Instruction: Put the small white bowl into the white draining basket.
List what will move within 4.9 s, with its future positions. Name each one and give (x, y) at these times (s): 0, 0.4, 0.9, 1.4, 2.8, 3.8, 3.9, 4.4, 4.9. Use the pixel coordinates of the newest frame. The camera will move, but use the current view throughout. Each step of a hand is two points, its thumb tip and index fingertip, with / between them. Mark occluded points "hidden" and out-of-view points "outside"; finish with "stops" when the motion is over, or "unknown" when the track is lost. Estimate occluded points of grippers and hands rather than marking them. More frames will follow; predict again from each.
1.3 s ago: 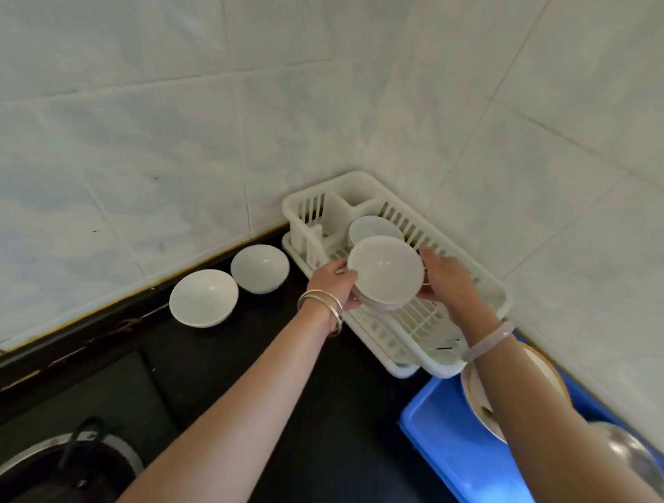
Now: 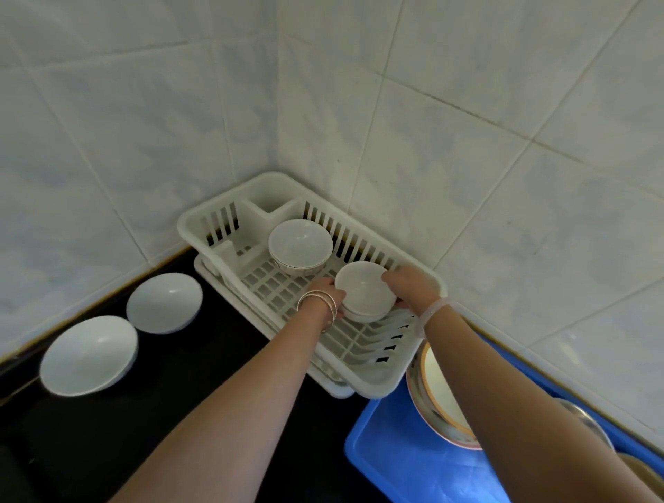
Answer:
shallow white bowl: (89, 356) (89, 356) (88, 354) (116, 348) (131, 371) (291, 306) (301, 306) (308, 315) (306, 324)
small white bowl: (164, 303) (164, 303) (164, 303) (167, 303) (92, 346) (279, 274) (294, 275) (306, 288) (305, 295)
left hand: (343, 294)/(343, 286) (325, 280)/(329, 279) (112, 366)/(113, 350) (72, 389)/(55, 374) (45, 374)/(51, 364) (237, 281)/(246, 266) (254, 275)/(268, 264) (272, 281)/(283, 273) (278, 275)/(280, 280)
right hand: (385, 273)/(388, 279) (383, 266)/(376, 275) (207, 334)/(209, 346) (189, 315)/(192, 323) (126, 344)/(138, 332) (311, 269)/(310, 275) (325, 271)/(325, 276) (334, 294)/(327, 303) (331, 302)/(328, 308)

